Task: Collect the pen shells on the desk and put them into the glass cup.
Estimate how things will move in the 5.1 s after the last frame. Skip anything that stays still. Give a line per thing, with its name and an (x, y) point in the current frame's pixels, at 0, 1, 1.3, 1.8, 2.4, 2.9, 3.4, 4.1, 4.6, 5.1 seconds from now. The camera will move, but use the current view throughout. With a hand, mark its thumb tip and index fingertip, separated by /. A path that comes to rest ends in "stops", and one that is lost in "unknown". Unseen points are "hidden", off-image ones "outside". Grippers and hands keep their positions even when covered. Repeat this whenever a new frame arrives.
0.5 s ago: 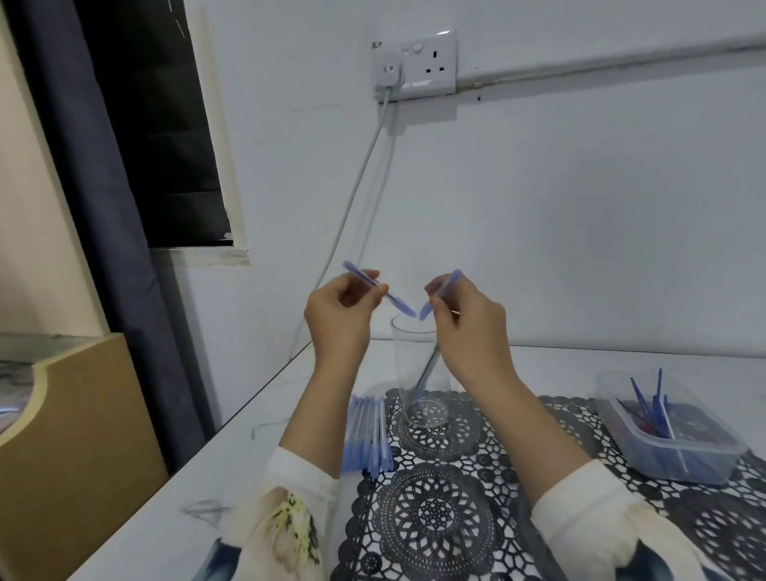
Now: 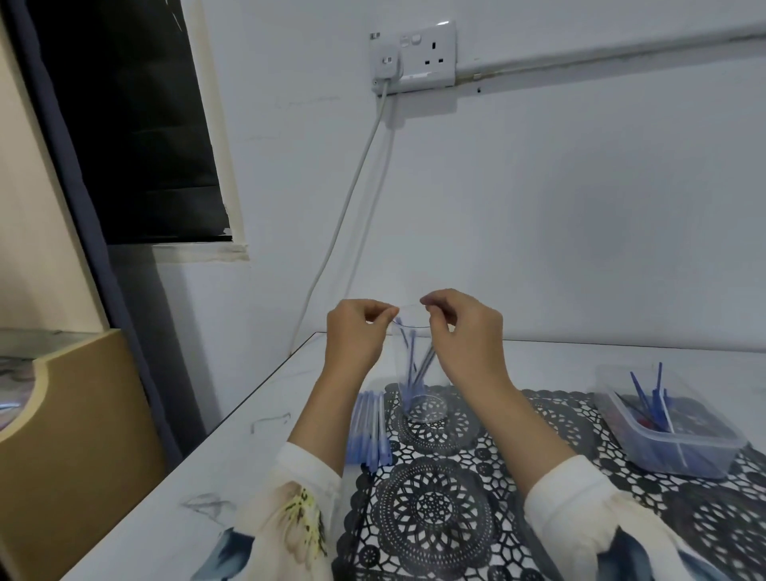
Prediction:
blue translucent pen shell: hidden (331, 429) (331, 365) (401, 291) hidden hidden hidden hidden hidden hidden
blue translucent pen shell: (383, 429) (391, 398) (393, 390) (441, 302) hidden hidden hidden hidden hidden hidden
blue translucent pen shell: hidden hidden hidden hidden (343, 429) (343, 429) (338, 431) (374, 266) hidden hidden
blue translucent pen shell: hidden hidden hidden hidden (376, 434) (373, 441) (394, 390) (439, 278) hidden hidden
left hand: (394, 304)/(396, 310) (338, 423)/(328, 408) (334, 362)/(332, 357) (405, 294)/(403, 288) (370, 318)/(369, 324) (349, 413)/(330, 409) (348, 419)/(332, 410) (374, 267)/(366, 262) (402, 306)/(403, 308) (353, 403)/(344, 404)
right hand: (437, 306)/(420, 300) (410, 418)/(402, 413) (406, 397)/(398, 393) (436, 303)/(430, 296) (413, 306)/(403, 301) (370, 424)/(386, 443) (402, 427)/(393, 420) (441, 276)/(463, 224) (433, 310)/(423, 304) (372, 400)/(362, 398)

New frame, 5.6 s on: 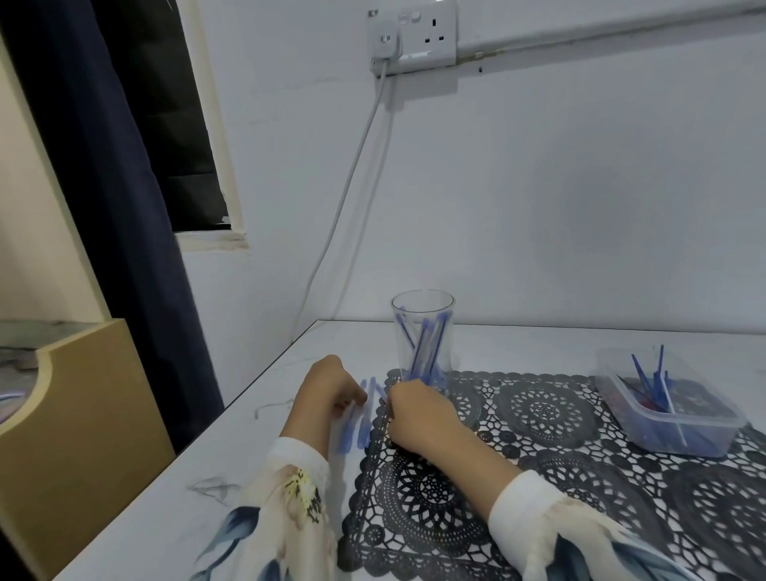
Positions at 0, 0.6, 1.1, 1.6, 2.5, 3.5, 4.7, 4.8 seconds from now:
blue translucent pen shell: (352, 418) (352, 315) (402, 300) hidden hidden hidden hidden hidden
blue translucent pen shell: (385, 399) (408, 297) (456, 286) hidden hidden hidden hidden hidden
blue translucent pen shell: (366, 414) (366, 414) (366, 414) (366, 414) (374, 404) (441, 279) hidden hidden
left hand: (361, 401)/(350, 396) (348, 302)/(335, 278) (403, 277)/(398, 253) (380, 292)/(378, 296) (353, 380)/(342, 364) (344, 378)/(343, 365) (437, 377)/(396, 346) (433, 388)/(391, 353)
right hand: (395, 414)/(397, 413) (403, 300)/(399, 261) (451, 285)/(487, 226) (446, 300)/(432, 295) (372, 408)/(383, 410) (445, 279)/(449, 245) (585, 381)/(555, 377) (621, 386)/(593, 370)

